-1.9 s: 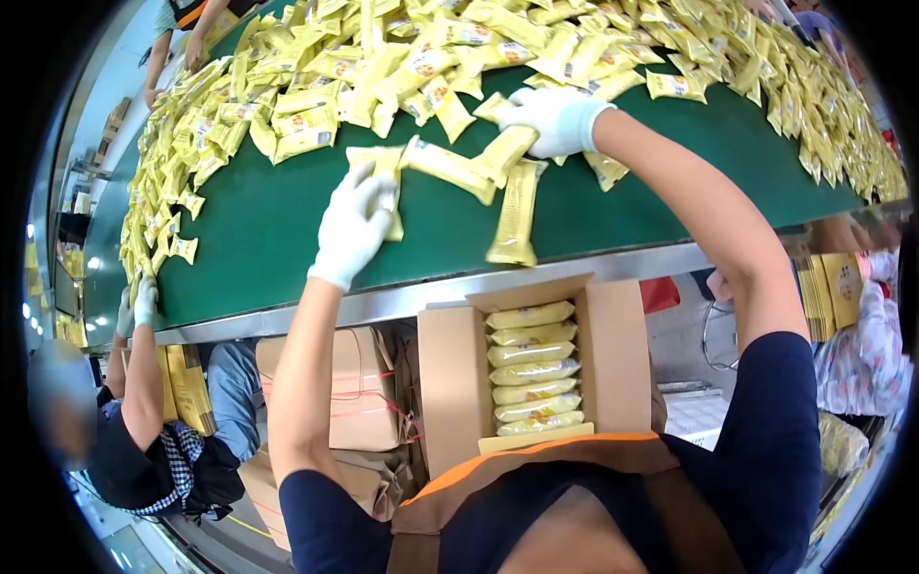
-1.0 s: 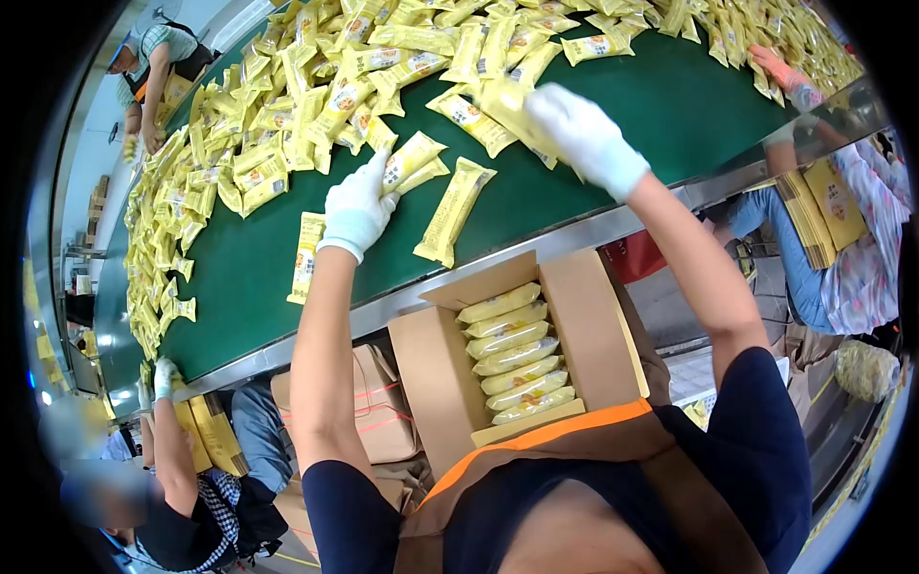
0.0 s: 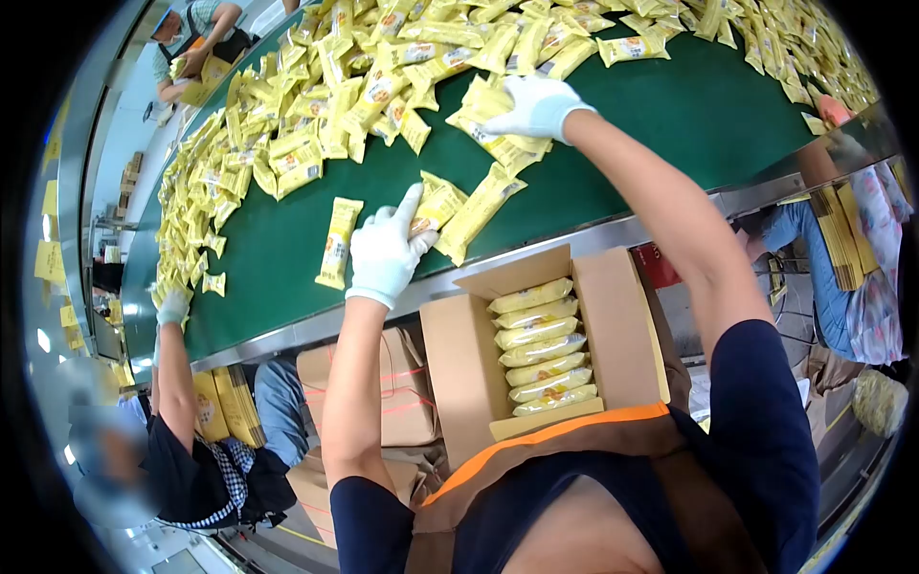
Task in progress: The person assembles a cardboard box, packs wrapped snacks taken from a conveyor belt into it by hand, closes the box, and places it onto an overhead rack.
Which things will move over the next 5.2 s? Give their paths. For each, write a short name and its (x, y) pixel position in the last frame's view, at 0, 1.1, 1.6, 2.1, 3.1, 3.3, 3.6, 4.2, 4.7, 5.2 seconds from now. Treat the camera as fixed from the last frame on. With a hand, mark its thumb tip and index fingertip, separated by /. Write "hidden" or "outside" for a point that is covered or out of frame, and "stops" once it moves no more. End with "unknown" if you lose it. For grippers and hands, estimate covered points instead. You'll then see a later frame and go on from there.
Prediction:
bunch of yellow wrapped snacks: (431, 205) (368, 235) (472, 231) (445, 226) (436, 224) (446, 217) (449, 221) (384, 266) (550, 306) (546, 304)
bunch of yellow wrapped snacks: (503, 122) (518, 134) (589, 171) (582, 171) (546, 150) (506, 152) (476, 170) (527, 364) (545, 389) (566, 373)
left hand: (433, 236)/(412, 189) (383, 265)/(334, 221) (489, 268)/(464, 197) (462, 255)/(437, 193) (452, 269)/(399, 199) (460, 263)/(411, 192) (456, 263)/(413, 189) (321, 317)/(390, 223) (551, 350)/(577, 283) (561, 321)/(599, 285)
right hand: (489, 129)/(516, 88) (522, 179)/(521, 106) (603, 209)/(602, 145) (600, 209)/(600, 145) (554, 186)/(559, 125) (509, 191)/(519, 134) (484, 207)/(483, 146) (557, 390)/(527, 367) (561, 409)/(535, 390) (556, 56)/(549, 37)

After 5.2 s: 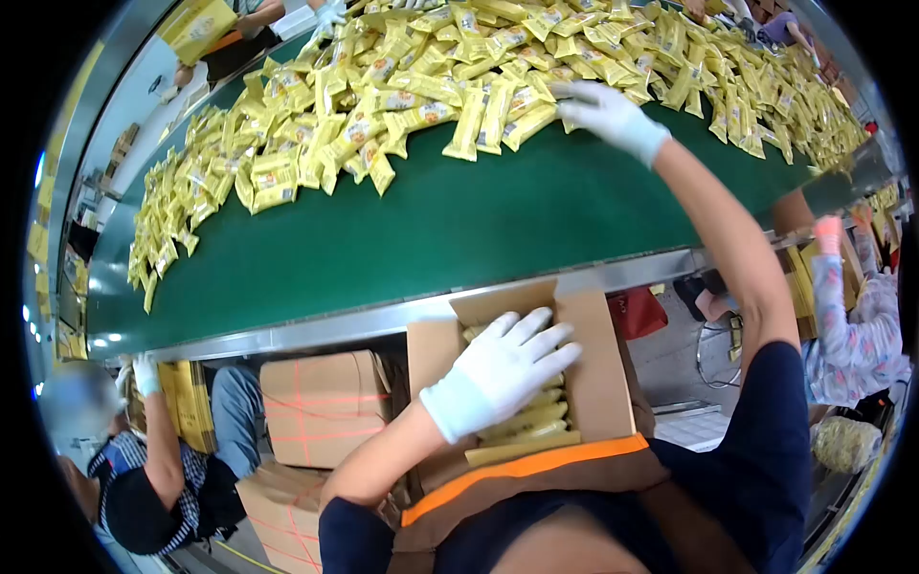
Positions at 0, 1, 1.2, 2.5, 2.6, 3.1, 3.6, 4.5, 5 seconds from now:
yellow cardboard box: (517, 380) (517, 380) (517, 380) (537, 378) (533, 371) (521, 265) hidden hidden hidden
bunch of yellow wrapped snacks: (416, 115) (447, 166) (452, 188) (556, 388) (555, 377) hidden hidden hidden hidden
bunch of yellow wrapped snacks: hidden (537, 247) (525, 213) (549, 423) hidden hidden hidden hidden hidden
left hand: (529, 369)/(568, 338) (426, 181)/(434, 145) (432, 210)/(434, 170) (547, 398)/(537, 340) (551, 394)/(539, 337) (476, 365)/(471, 334) (492, 362)/(477, 333) (477, 406)/(457, 373) (473, 410)/(456, 386)
right hand: (556, 115)/(550, 93) (549, 255)/(535, 228) (536, 235)/(523, 199) (616, 355)/(596, 349) (596, 342)/(594, 340) (750, 386)/(785, 362) unknown

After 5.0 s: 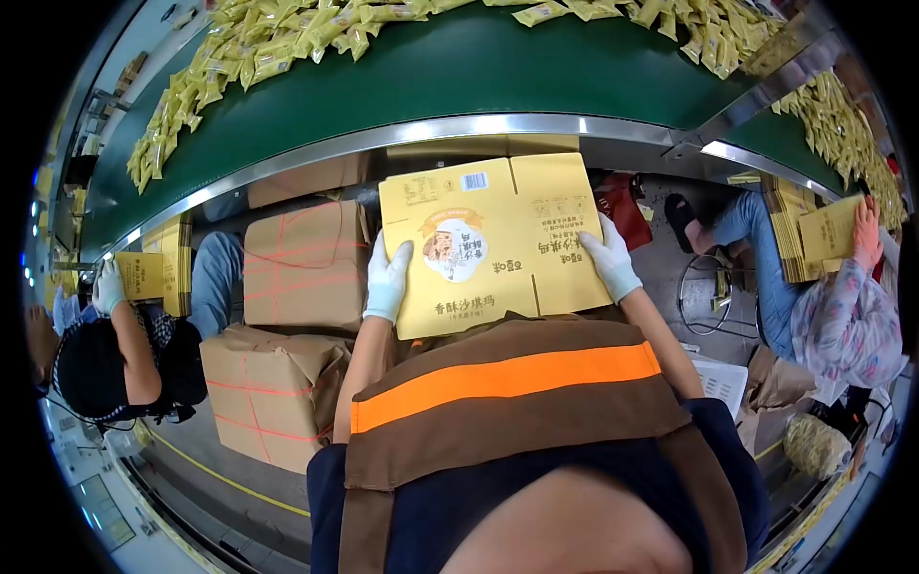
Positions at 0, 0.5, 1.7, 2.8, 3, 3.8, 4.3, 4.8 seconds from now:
yellow cardboard box: (494, 244) (495, 232) (496, 173) (500, 200) (526, 193) (499, 207) (520, 177) (520, 177)
left hand: (409, 242)/(399, 223) (411, 226)/(402, 207) (284, 135)/(353, 75) (363, 181)/(373, 154) (447, 239)/(440, 213) (458, 215)/(433, 169) (316, 55)/(291, 60) (431, 44)/(422, 26)
right hand: (582, 237)/(590, 216) (581, 234)/(595, 208) (531, 179)/(529, 180) (636, 175)/(594, 152) (609, 206)/(586, 170) (537, 225)/(545, 177) (665, 4)/(663, 13) (478, 12)/(484, 6)

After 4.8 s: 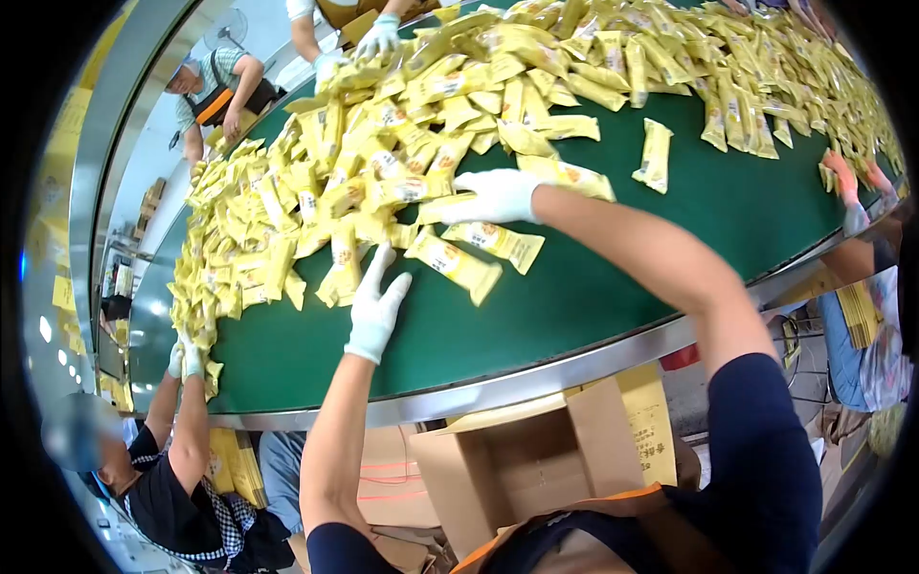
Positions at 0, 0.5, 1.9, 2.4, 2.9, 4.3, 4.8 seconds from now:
bunch of yellow wrapped snacks: hidden (372, 236) (535, 301) (471, 310) (440, 243) (393, 265) (369, 341)
bunch of yellow wrapped snacks: hidden hidden (643, 215) (592, 229) (606, 253) (578, 249) (628, 353)
left hand: (406, 276)/(388, 245) (402, 247)/(369, 218) (516, 332)/(524, 285) (468, 318)/(460, 290) (457, 272)/(434, 224) (413, 286)/(360, 233) (357, 362)/(354, 326)
right hand: (445, 222)/(453, 187) (467, 142)/(478, 98) (646, 218)/(658, 197) (603, 255)/(584, 209) (627, 291)/(609, 235) (592, 283)/(573, 224) (663, 436)/(585, 329)

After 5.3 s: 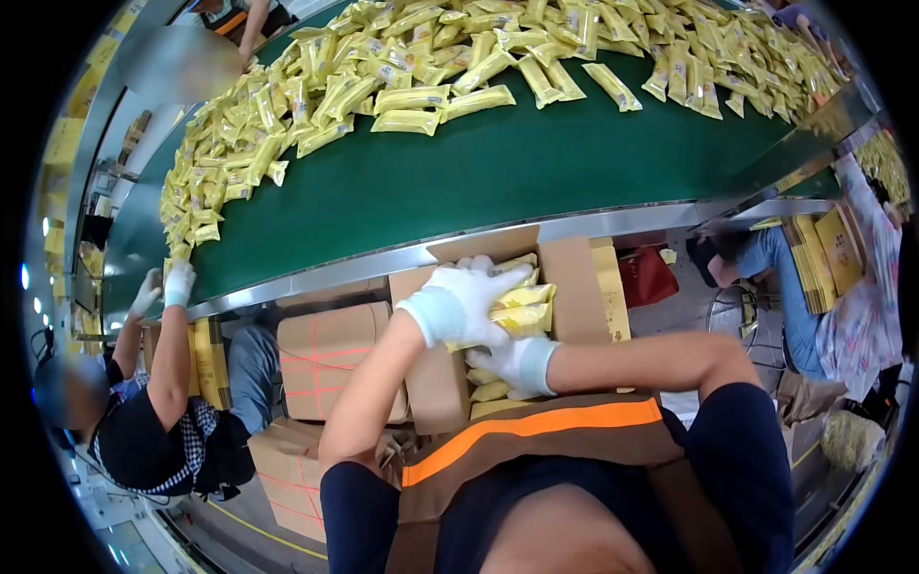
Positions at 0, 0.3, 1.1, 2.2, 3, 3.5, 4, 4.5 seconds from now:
bunch of yellow wrapped snacks: (510, 306) (515, 293) (536, 294) (548, 268) stops
bunch of yellow wrapped snacks: (492, 379) (490, 349) (514, 367) (550, 336) stops
bunch of yellow wrapped snacks: hidden hidden hidden (425, 132) (445, 164) (421, 161) (398, 179) (449, 174)
bunch of yellow wrapped snacks: hidden hidden hidden hidden (573, 155) (555, 109) (623, 83) (618, 135)
left hand: (500, 342)/(524, 266) (512, 332)/(532, 256) (522, 319)/(554, 272) (425, 100)/(425, 91) (439, 191)/(445, 148) (414, 178)/(404, 142) (392, 172)/(385, 159) (457, 199)/(436, 150)
right hand: (509, 392)/(471, 360) (499, 370)/(478, 348) (513, 381)/(498, 362) (473, 89)/(476, 70) (589, 164)/(587, 151) (560, 116)/(569, 105) (609, 60)/(607, 78) (615, 154)/(624, 113)

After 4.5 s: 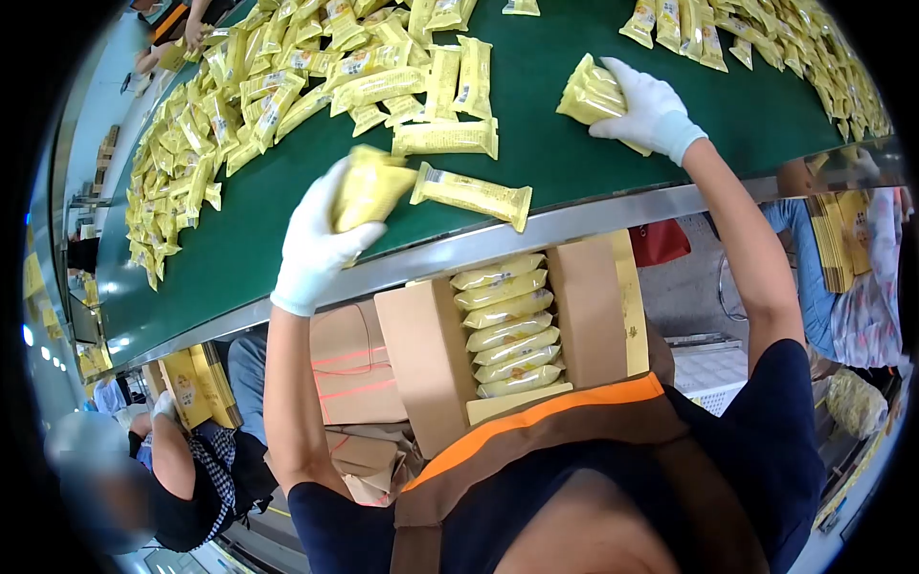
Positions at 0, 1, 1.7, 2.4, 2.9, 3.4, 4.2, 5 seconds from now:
bunch of yellow wrapped snacks: (368, 194) (416, 226) (464, 176) (467, 177) (345, 336) (373, 352) (411, 342) (512, 332)
bunch of yellow wrapped snacks: (599, 98) (497, 127) (633, 80) (625, 82) (534, 361) (696, 200) (536, 341) (534, 393)
left hand: (380, 228)/(350, 163) (413, 270)/(408, 194) (452, 228)/(464, 139) (460, 226)/(460, 127) (332, 462)/(337, 221) (307, 406)/(354, 287) (352, 387)/(394, 281) (499, 385)/(521, 281)
right hand: (595, 125)/(606, 66) (539, 148)/(490, 102) (641, 72)/(601, 62) (667, 47)/(620, 40) (574, 375)/(559, 327) (770, 178)/(667, 137) (557, 351)/(537, 337) (554, 409)/(521, 361)

